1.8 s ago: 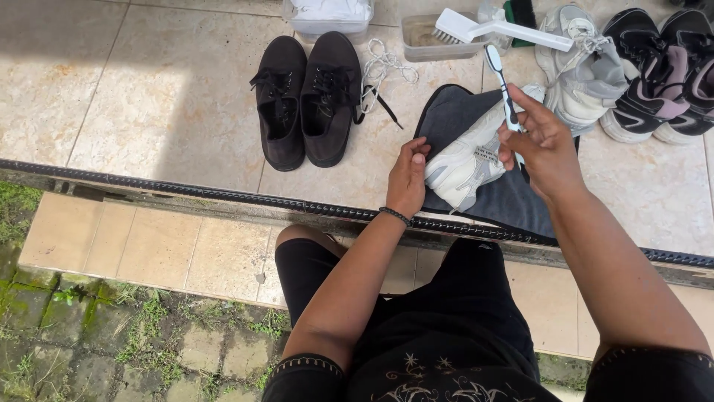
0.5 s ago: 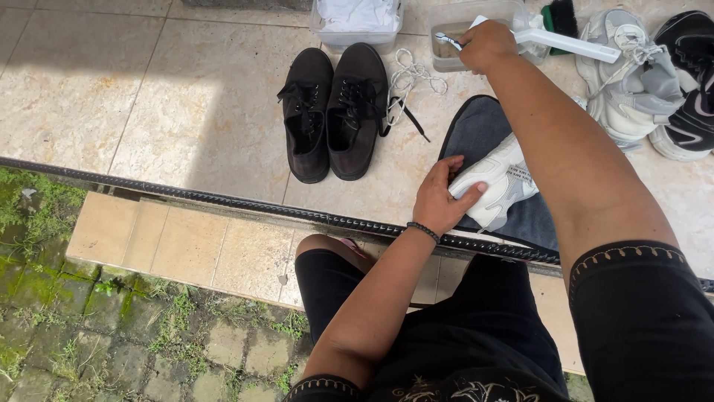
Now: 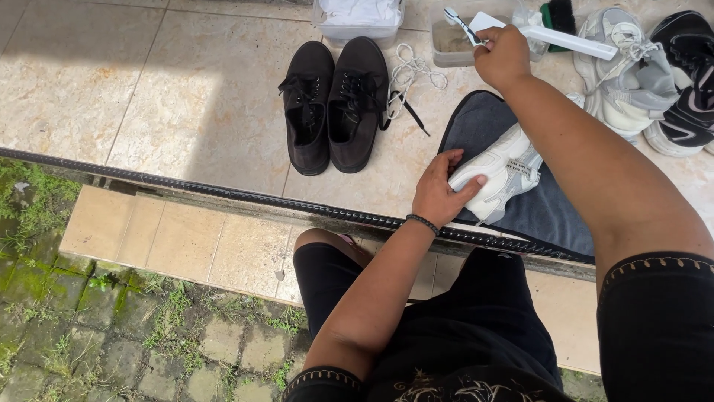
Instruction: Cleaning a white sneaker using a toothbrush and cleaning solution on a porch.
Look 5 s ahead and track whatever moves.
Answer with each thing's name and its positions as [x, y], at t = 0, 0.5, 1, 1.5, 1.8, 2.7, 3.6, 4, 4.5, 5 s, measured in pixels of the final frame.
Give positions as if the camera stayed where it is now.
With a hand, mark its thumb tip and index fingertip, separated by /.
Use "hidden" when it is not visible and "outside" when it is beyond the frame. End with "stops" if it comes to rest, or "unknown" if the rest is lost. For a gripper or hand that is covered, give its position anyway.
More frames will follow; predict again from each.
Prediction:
white and grey unlaced sneaker: [504, 165] [508, 166] [508, 163] [523, 157] [525, 158] [525, 156] [524, 157] [525, 158] [523, 155] [522, 153]
white and dark blue toothbrush: [477, 40] [485, 50] [472, 69] [507, 206] [521, 200] [524, 185] [526, 185] [527, 180] [493, 205] [491, 212]
left hand: [483, 179]/[461, 153] [484, 179]/[462, 155] [482, 179]/[460, 153] [447, 160]/[459, 148] [451, 161]/[457, 149] [449, 161]/[461, 150] [450, 161]/[460, 150] [450, 161]/[460, 150] [446, 161]/[459, 150] [441, 161]/[456, 149]
right hand: [481, 47]/[477, 36] [488, 59]/[487, 48] [469, 77]/[469, 81] [510, 222]/[510, 192] [522, 219]/[522, 192] [529, 204]/[529, 175] [537, 207]/[532, 176] [538, 203]/[533, 173] [501, 226]/[496, 195] [495, 229]/[492, 201]

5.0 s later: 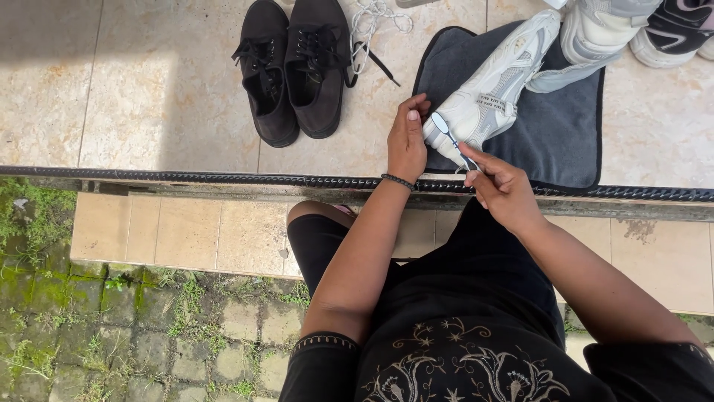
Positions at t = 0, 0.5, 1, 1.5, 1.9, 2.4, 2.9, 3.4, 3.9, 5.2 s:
white and dark blue toothbrush: [466, 157] [483, 145] [452, 175] [483, 155] [484, 153] [455, 177] [484, 151] [454, 178] [461, 169] [458, 171]
right hand: [473, 174]/[466, 146] [488, 165]/[485, 135] [458, 191]/[454, 165] [486, 175]/[489, 146] [487, 174]/[489, 145] [458, 191]/[457, 166] [488, 170]/[488, 143] [461, 194]/[456, 169] [467, 185]/[463, 159] [464, 185]/[460, 162]

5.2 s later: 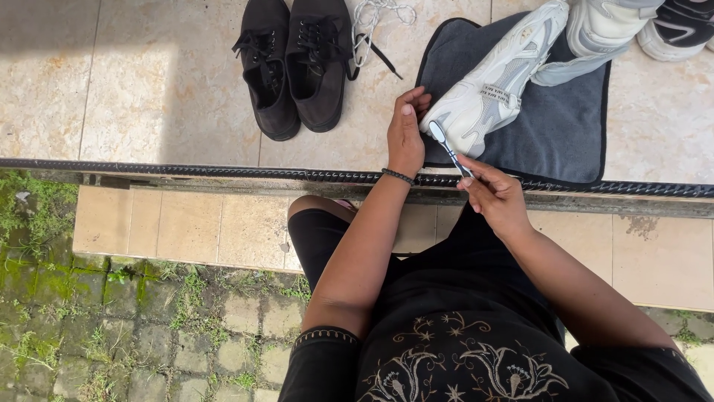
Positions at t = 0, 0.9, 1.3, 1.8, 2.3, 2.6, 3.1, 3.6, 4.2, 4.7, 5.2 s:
white and grey unlaced sneaker: [495, 78] [499, 76] [497, 79] [496, 80] [496, 79] [497, 80] [503, 79] [508, 65] [509, 35] [519, 71] [509, 82]
white and dark blue toothbrush: [459, 164] [446, 170] [438, 171] [469, 151] [450, 160] [456, 156] [451, 188] [549, 196] [574, 169] [611, 108] [590, 101]
left hand: [403, 106]/[420, 88] [417, 102]/[426, 89] [413, 103]/[425, 89] [410, 103]/[426, 90] [409, 104]/[426, 90] [409, 105]/[427, 91] [437, 86]/[432, 67] [462, 142]/[481, 140] [514, 10]/[493, 16] [540, 31]/[518, 39] [534, 41]/[511, 52]
right hand: [465, 179]/[461, 155] [451, 183]/[452, 168] [444, 186]/[441, 175] [467, 168]/[472, 154] [447, 174]/[443, 165] [455, 171]/[450, 162] [452, 197]/[447, 189] [543, 207]/[544, 198] [567, 185]/[572, 176] [612, 114]/[618, 116] [587, 110]/[607, 101]

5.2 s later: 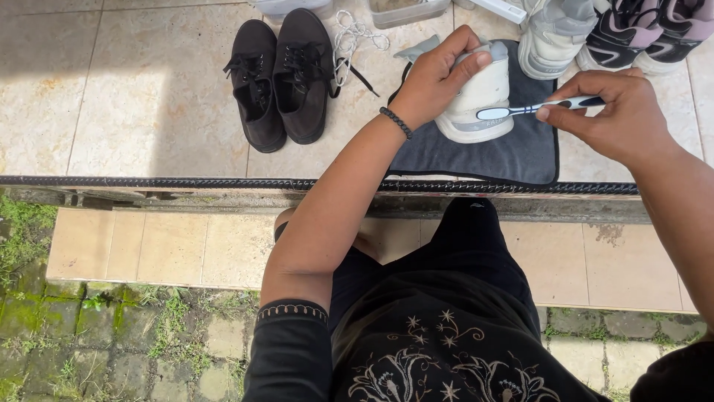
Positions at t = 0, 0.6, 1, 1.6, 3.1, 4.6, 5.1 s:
white and grey unlaced sneaker: [471, 92] [472, 97] [473, 93] [481, 74] [474, 75] [421, 96] [406, 98]
white and dark blue toothbrush: [540, 107] [531, 117] [532, 114] [549, 97] [518, 101] [447, 141] [466, 115]
left hand: [486, 55]/[470, 66] [490, 65]/[472, 76] [491, 53]/[472, 65] [493, 30]/[472, 46] [478, 28]/[462, 44] [400, 86]/[382, 105] [361, 114]/[353, 129]
right hand: [538, 115]/[554, 108] [531, 122]/[540, 113] [533, 120]/[539, 111] [558, 97]/[586, 96] [520, 107]/[534, 103] [446, 145]/[449, 134] [467, 120]/[471, 113]

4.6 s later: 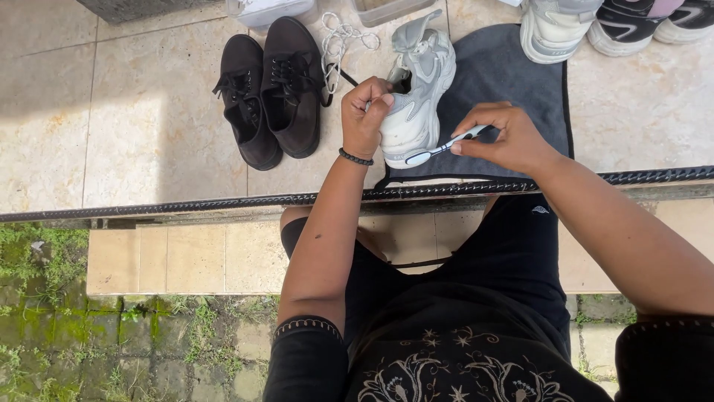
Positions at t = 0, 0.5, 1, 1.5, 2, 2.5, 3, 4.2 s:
white and grey unlaced sneaker: [417, 100] [403, 102] [400, 105] [397, 94] [389, 98] [412, 88] [413, 95] [407, 87]
white and dark blue toothbrush: [450, 144] [469, 112] [430, 179] [436, 151] [461, 141] [470, 139] [469, 107] [449, 69]
left hand: [393, 93]/[378, 113] [357, 124]/[351, 139] [357, 138]/[349, 157] [391, 143]/[361, 156] [370, 132]/[346, 156] [408, 133]/[383, 155] [416, 135]/[391, 154] [380, 134]/[368, 155]
right hand: [448, 148]/[451, 137] [471, 118]/[474, 110] [431, 183]/[428, 169] [439, 155]/[437, 141] [463, 143]/[459, 132] [471, 145]/[466, 134] [471, 112]/[473, 90] [451, 75]/[451, 50]

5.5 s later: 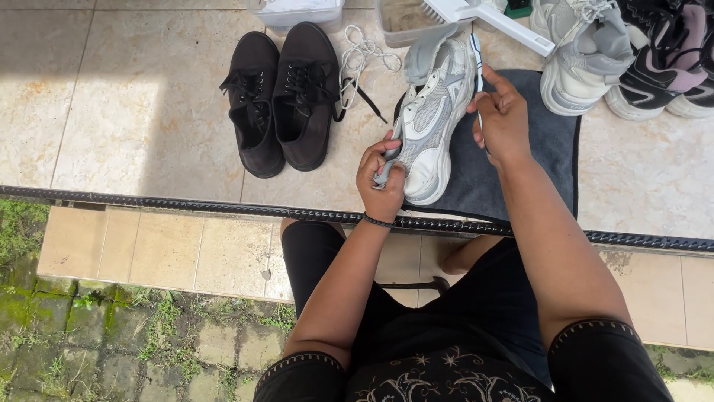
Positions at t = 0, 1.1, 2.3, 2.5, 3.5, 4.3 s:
white and dark blue toothbrush: [479, 87] [476, 126] [458, 165] [466, 148] [459, 180] [463, 186]
left hand: [399, 161]/[383, 181] [402, 161]/[385, 181] [400, 160]/[383, 180] [399, 161]/[382, 180] [399, 160]/[384, 180] [418, 160]/[426, 146]
right hand: [483, 96]/[484, 70] [476, 140]/[482, 113] [459, 182]/[466, 152] [467, 167]/[474, 138] [461, 195]/[465, 167] [464, 197]/[469, 169]

